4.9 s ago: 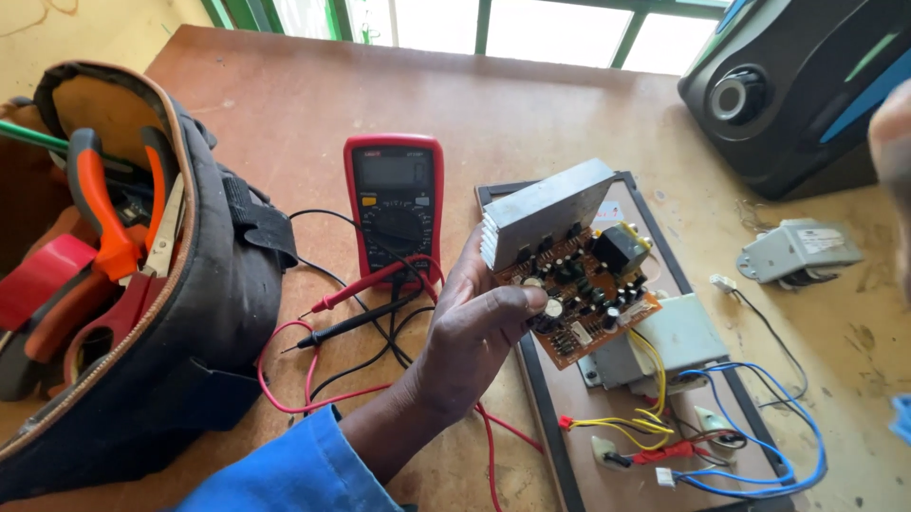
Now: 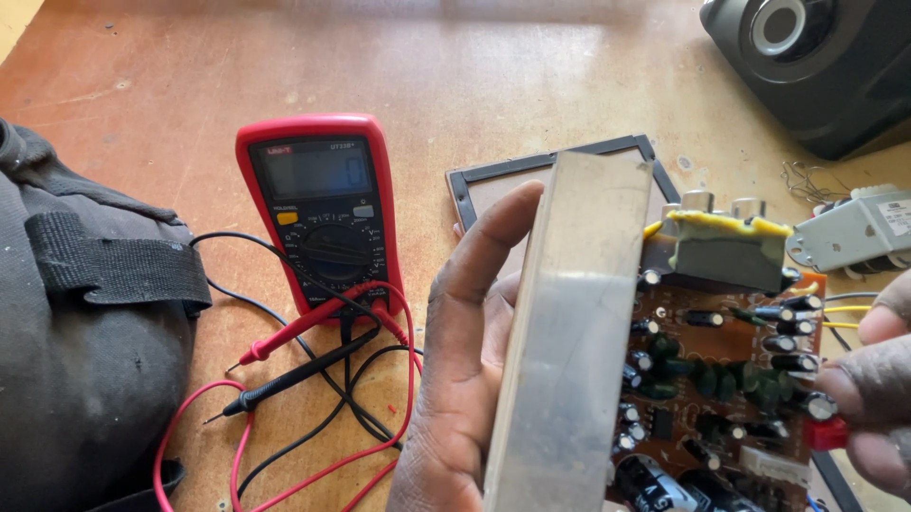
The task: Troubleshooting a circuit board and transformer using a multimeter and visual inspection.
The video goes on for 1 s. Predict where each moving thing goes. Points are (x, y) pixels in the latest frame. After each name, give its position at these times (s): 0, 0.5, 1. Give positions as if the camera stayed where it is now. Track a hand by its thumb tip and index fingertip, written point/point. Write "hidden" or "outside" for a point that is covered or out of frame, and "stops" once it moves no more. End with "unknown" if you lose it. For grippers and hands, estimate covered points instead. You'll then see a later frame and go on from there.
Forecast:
left hand: (536, 345)/(527, 186) (518, 336)/(524, 194) (516, 336)/(519, 197)

